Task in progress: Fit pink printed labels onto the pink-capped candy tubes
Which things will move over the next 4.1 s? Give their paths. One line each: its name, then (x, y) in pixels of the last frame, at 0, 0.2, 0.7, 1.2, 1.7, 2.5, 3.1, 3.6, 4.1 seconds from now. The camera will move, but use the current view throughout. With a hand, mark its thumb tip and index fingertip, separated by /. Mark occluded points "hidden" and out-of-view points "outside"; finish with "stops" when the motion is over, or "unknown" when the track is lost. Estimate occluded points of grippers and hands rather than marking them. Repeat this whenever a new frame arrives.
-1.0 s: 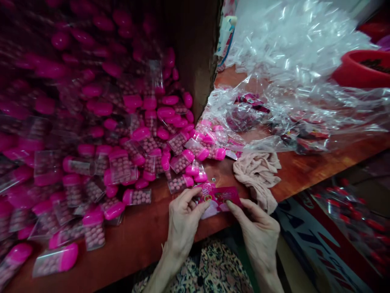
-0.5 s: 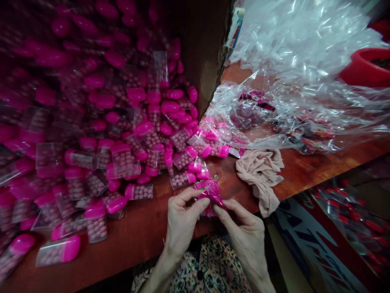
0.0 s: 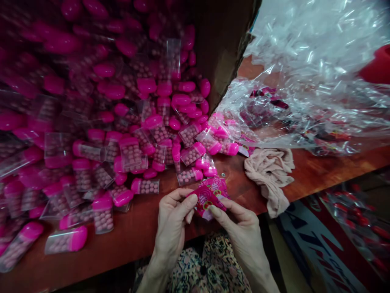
single pink printed label sleeve: hidden hidden (189, 202) (121, 224) (122, 215) (141, 198) (142, 199) (146, 198) (148, 197)
pink-capped candy tube: (146, 186) (146, 186) (146, 186) (146, 186) (162, 200) (169, 214) (175, 207) (173, 212) (176, 211)
left hand: (198, 194)/(195, 197) (193, 196)/(189, 199) (196, 212)/(192, 195) (124, 216)/(123, 214) (119, 211)/(115, 215) (137, 197)/(137, 197) (139, 198)/(138, 199) (144, 197)/(145, 196) (157, 199)/(150, 192)
right hand: (209, 208)/(210, 205) (209, 206)/(206, 213) (202, 207)/(202, 220) (154, 204)/(153, 193) (168, 206)/(168, 196) (176, 223)/(179, 207) (179, 215)/(183, 202) (179, 219)/(182, 206) (181, 219)/(182, 205)

